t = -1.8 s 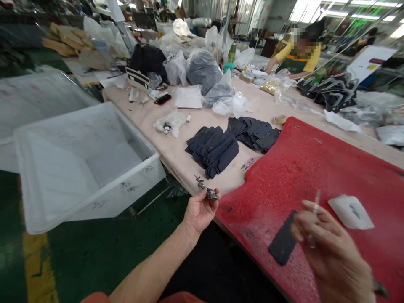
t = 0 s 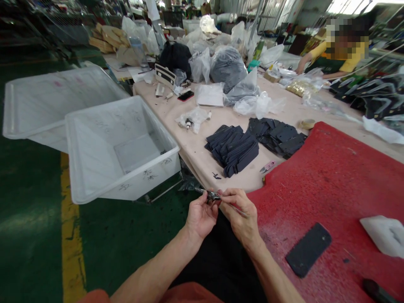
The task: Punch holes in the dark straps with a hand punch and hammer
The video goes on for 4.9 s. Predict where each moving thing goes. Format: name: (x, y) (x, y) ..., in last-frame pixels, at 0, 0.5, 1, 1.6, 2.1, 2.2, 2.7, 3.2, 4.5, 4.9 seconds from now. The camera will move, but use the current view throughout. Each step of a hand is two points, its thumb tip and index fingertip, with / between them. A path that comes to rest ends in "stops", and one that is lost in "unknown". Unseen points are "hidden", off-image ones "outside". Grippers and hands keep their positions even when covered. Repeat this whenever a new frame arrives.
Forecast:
metal hand punch: (213, 196) (214, 196) (299, 225) outside outside outside outside outside (314, 236) (306, 236)
dark strap: (308, 250) (308, 250) (308, 250) (331, 256) (326, 256) stops
thin metal rod: (231, 206) (285, 219) (354, 269) (357, 281) stops
right hand: (225, 205)/(221, 206) (270, 218)/(268, 215) outside/(394, 298) outside outside outside outside outside (322, 278)/(313, 267) (310, 270)/(314, 264)

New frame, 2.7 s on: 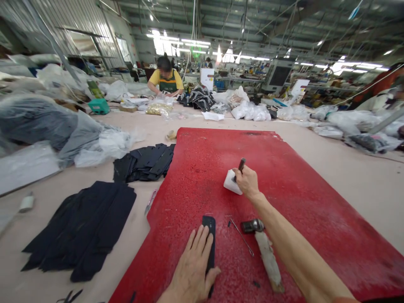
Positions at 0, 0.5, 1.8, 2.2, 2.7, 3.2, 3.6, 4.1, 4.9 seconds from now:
metal hand punch: (240, 168) (242, 169) (180, 269) (178, 275) (184, 263) (186, 229) (199, 223) (201, 225) (203, 226)
left hand: (213, 264)/(214, 233) (216, 269)/(215, 236) (177, 266)/(179, 253) (184, 287)/(185, 262) (193, 272)/(198, 269) (194, 240)/(198, 239) (207, 232)/(211, 229) (209, 232)/(213, 229) (211, 233)/(215, 230)
right hand: (237, 164)/(239, 169) (240, 167)/(240, 172) outside/(198, 297) outside/(199, 290) (203, 289)/(203, 269) (205, 298)/(205, 257) outside/(207, 260) (207, 302)/(208, 258) (205, 297)/(208, 254)

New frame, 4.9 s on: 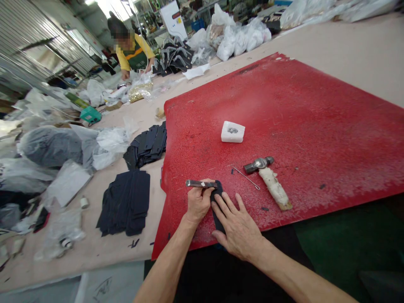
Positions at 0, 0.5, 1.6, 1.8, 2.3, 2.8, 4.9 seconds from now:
metal hand punch: (201, 183) (201, 184) (206, 183) (210, 181) (211, 179) (213, 177) (216, 178)
right hand: (217, 231)/(212, 202) (217, 230)/(212, 202) (217, 229)/(212, 203) (217, 230)/(212, 204) (216, 231)/(212, 204) (261, 194)/(268, 180) unknown

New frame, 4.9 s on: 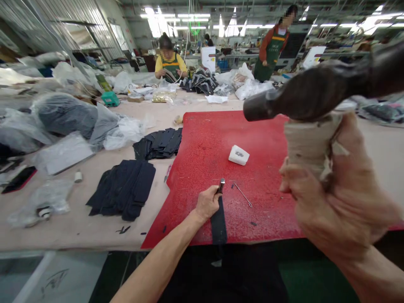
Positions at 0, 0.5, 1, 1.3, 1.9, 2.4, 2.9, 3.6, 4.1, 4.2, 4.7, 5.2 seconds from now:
metal hand punch: (221, 187) (221, 188) (221, 187) (218, 187) (196, 184) (198, 188) (202, 193) (203, 195) (204, 195) (203, 195) (206, 195) (210, 195)
dark strap: (218, 221) (218, 221) (218, 221) (218, 221) (217, 216) (215, 200) (212, 189) stops
hammer with cloth-wrapped handle: hidden (340, 136) (264, 192) (269, 199) stops
left hand: (218, 195)/(221, 194) (218, 195)/(220, 195) (217, 195)/(219, 196) (217, 195)/(221, 195) (204, 190)/(207, 190) (206, 196)/(210, 195) (209, 200)/(213, 198) (212, 200)/(215, 197) (213, 200)/(216, 198) stops

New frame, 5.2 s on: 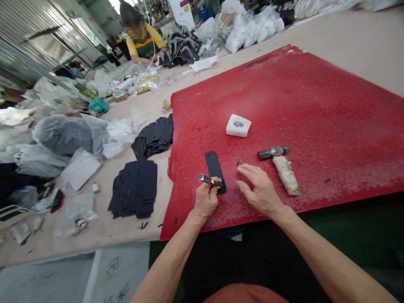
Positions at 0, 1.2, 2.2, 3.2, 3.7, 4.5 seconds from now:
metal hand punch: (210, 180) (219, 181) (221, 187) (188, 184) (201, 179) (198, 180)
hammer with cloth-wrapped handle: (283, 169) (252, 174) (226, 189) (296, 174) stops
left hand: (215, 186)/(221, 182) (218, 188)/(221, 189) (218, 188)/(220, 189) (199, 187)/(204, 184) (206, 188)/(211, 185) (205, 188)/(209, 185)
right hand: (241, 182)/(239, 169) (249, 203)/(239, 150) (243, 216)/(217, 183) (235, 185)/(230, 179) (225, 199)/(226, 202) (235, 233)/(227, 239)

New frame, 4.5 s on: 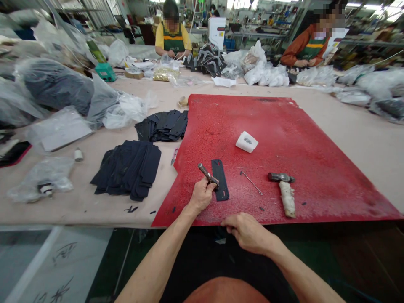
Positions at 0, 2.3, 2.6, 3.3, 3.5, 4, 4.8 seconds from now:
metal hand punch: (208, 175) (192, 170) (192, 173) (192, 172) (193, 172) (194, 179) (197, 177)
dark strap: (220, 179) (250, 180) (245, 175) (244, 171) (243, 172) (234, 176) (228, 155)
left hand: (214, 184)/(217, 182) (208, 172)/(206, 171) (203, 177)/(203, 176) (203, 176)/(204, 176) (203, 177)/(204, 176) (201, 179)/(203, 178) (203, 181)/(206, 181)
right hand: (235, 228)/(226, 232) (245, 174)/(244, 172) (244, 178)/(250, 171) (242, 175)/(248, 171) (241, 177)/(247, 172) (235, 174)/(238, 169) (231, 157)/(237, 152)

